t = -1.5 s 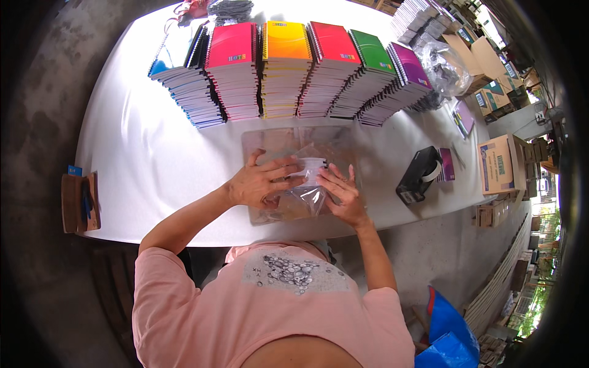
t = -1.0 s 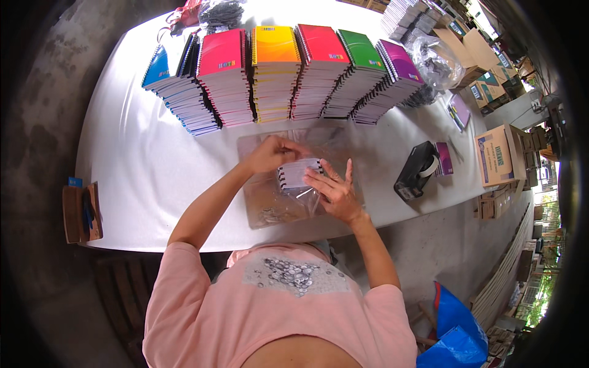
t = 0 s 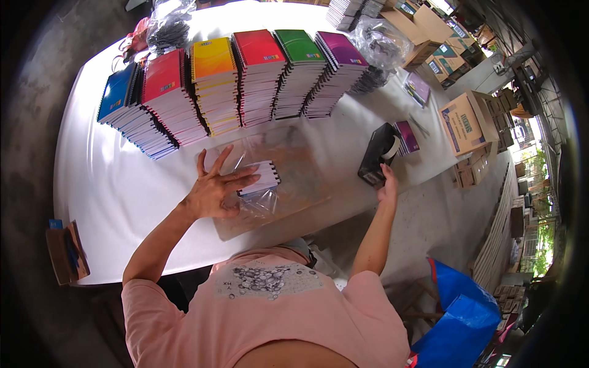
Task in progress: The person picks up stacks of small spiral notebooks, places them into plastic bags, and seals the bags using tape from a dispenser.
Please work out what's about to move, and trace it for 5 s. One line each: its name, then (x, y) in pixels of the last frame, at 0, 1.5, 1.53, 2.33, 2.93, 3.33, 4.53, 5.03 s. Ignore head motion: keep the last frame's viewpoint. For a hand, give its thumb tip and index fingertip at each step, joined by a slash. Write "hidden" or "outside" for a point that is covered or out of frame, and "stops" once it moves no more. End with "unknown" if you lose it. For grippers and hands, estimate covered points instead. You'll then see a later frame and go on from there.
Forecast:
plastic-wrapped notebook bundle: (258, 178) (253, 177) (252, 177) (256, 181) (258, 179) (257, 179) (268, 173) (260, 179)
left hand: (234, 215)/(253, 178) (248, 175)/(236, 151) (246, 177)/(233, 150) (253, 192)/(255, 171) (250, 200)/(259, 182) (248, 199)/(257, 182) (279, 190)/(277, 143) (252, 203)/(223, 174)
right hand: (382, 163)/(377, 164) (265, 183)/(262, 172) (264, 181)/(261, 170) (263, 177)/(262, 175) (381, 159)/(376, 164) (375, 190)/(378, 196) (246, 223)/(241, 217) (271, 192)/(286, 156)

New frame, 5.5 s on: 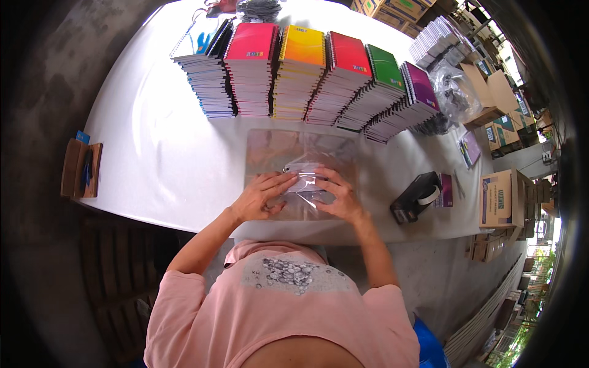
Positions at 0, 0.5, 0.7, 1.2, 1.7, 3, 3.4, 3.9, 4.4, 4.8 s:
left hand: (282, 205)/(297, 178) (279, 199)/(307, 175) (278, 197)/(308, 174) (273, 197)/(310, 177) (269, 198)/(307, 175) (305, 192)/(303, 178) (308, 187)/(302, 173) (309, 167)/(304, 163) (301, 166)/(297, 159) (299, 167)/(297, 162)
right hand: (317, 202)/(313, 179) (332, 198)/(323, 177) (315, 159)/(311, 155) (418, 202)/(426, 205) (420, 215)/(417, 210) (326, 175)/(335, 157) (316, 182)/(321, 172) (308, 180)/(322, 145) (310, 166)/(309, 162) (308, 172)/(311, 165)

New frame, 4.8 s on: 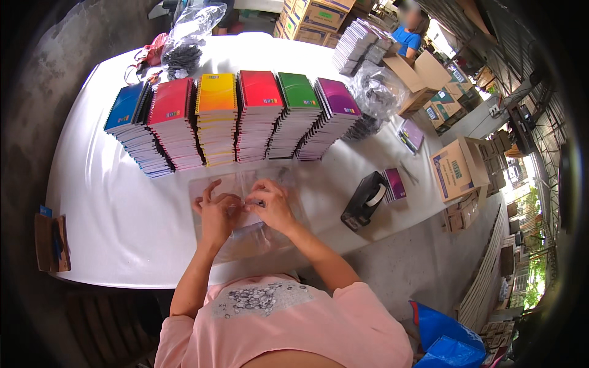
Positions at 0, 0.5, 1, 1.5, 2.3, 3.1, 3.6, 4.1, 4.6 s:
plastic-wrapped notebook bundle: (247, 214) (246, 215) (254, 214) (248, 214) (258, 217) (257, 218) (312, 221) (403, 182) (395, 185)
left hand: (239, 207)/(235, 202) (237, 229)/(244, 216) (243, 229)/(251, 217) (238, 230)/(246, 217) (242, 233)/(249, 212) (254, 239)/(245, 208) (322, 265)/(347, 260) (295, 226)/(300, 196) (170, 201)/(135, 193)
right hand: (248, 209)/(249, 203) (268, 243)/(260, 238) (375, 208)/(367, 210) (361, 227)/(362, 226) (251, 220)/(247, 234) (252, 237)/(257, 243) (334, 233)/(328, 211) (416, 183)/(412, 173) (406, 149)/(408, 138)

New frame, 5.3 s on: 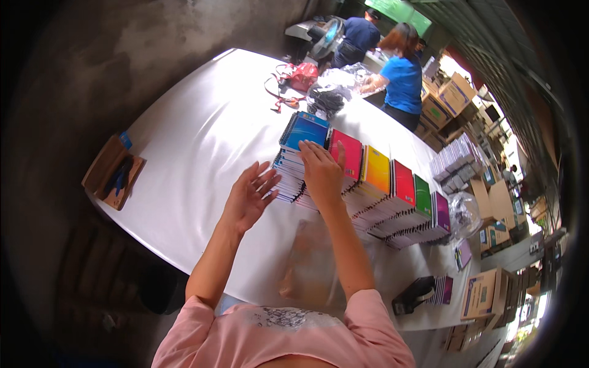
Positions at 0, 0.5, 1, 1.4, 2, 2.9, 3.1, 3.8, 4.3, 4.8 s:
bunch of assorted spiral notebooks: (305, 133) (267, 190) (294, 204) (303, 224) (320, 231) (346, 261) (344, 255) (348, 253) (355, 251) (360, 249)
green spiral notebook: (422, 195) (422, 195) (422, 195) (422, 195) (422, 195) (422, 195) (422, 195) (422, 195) (436, 185) (418, 197)
left hand: (253, 163)/(267, 163) (255, 177)/(278, 178) (277, 194)/(303, 194) (283, 224)/(305, 213) (307, 227)/(326, 218) (324, 263)/(346, 252) (324, 255)/(344, 244) (336, 250)/(351, 239) (339, 248)/(353, 235) (345, 248)/(358, 235)
right hand: (304, 158)/(305, 146) (339, 180)/(346, 153) (309, 232)/(309, 198) (376, 188)/(381, 168) (362, 193)/(364, 183) (402, 206)/(403, 178) (405, 201)/(403, 180) (370, 292)/(374, 242) (438, 206)/(440, 198) (411, 221)/(416, 199)

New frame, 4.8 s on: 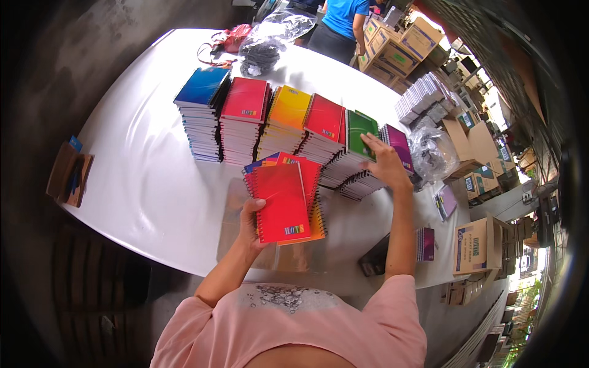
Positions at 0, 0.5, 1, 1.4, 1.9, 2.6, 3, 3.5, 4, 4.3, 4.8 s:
bunch of assorted spiral notebooks: (282, 201) (286, 204) (291, 202) (289, 204) (292, 211) (285, 224) (288, 232) (284, 256) (285, 253) (282, 242) (285, 233)
green spiral notebook: (362, 135) (373, 134) (363, 149) (294, 207) (292, 214) (282, 228) (286, 235) (266, 238) hidden hidden hidden
purple spiral notebook: (399, 146) (399, 146) (399, 146) (399, 146) (396, 148) (414, 132) (408, 148) (286, 255) hidden hidden hidden
left hand: (258, 201)/(279, 186) (264, 201)/(282, 188) (270, 200)/(288, 188) (262, 200)/(291, 189) (258, 205)/(286, 195) (256, 216)/(282, 206) (259, 223)/(286, 213) (255, 242)/(290, 234) (258, 228)/(244, 204) (269, 257)/(267, 215) (286, 258)/(270, 211)
right hand: (361, 165)/(362, 138) (383, 141)/(384, 131) (375, 164)/(373, 147) (323, 221)/(315, 199) (376, 185)/(388, 146) (419, 158)/(426, 147) (416, 161)/(419, 153) (329, 250)/(317, 251) (289, 267)/(299, 236) (278, 259)/(299, 217) (274, 250)/(295, 218)

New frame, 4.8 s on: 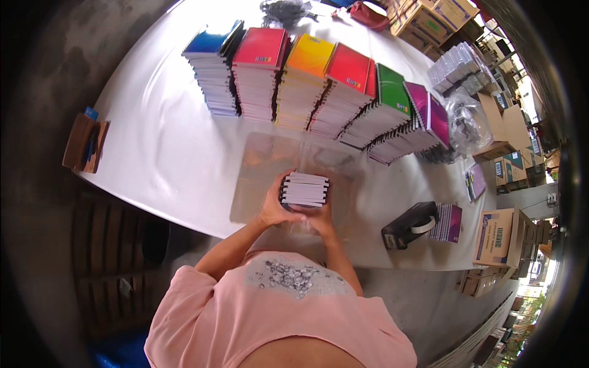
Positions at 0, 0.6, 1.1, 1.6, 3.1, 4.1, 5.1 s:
bunch of assorted spiral notebooks: (305, 190) (305, 184) (300, 178) (299, 178) (303, 180) stops
clear plastic wrapping sheet: (296, 166) (296, 166) (296, 166) (277, 180) (326, 188) (327, 198) (327, 193)
left hand: (304, 218)/(289, 166) (311, 203)/(290, 165) (271, 187)/(254, 168) (264, 184)/(270, 163) (292, 195)/(301, 175) stops
right hand: (292, 209)/(317, 175) (293, 201)/(312, 178) (293, 182)/(298, 174) (292, 181)/(298, 173) (323, 207)/(338, 198) (345, 200)/(360, 198) (345, 194)/(345, 202)

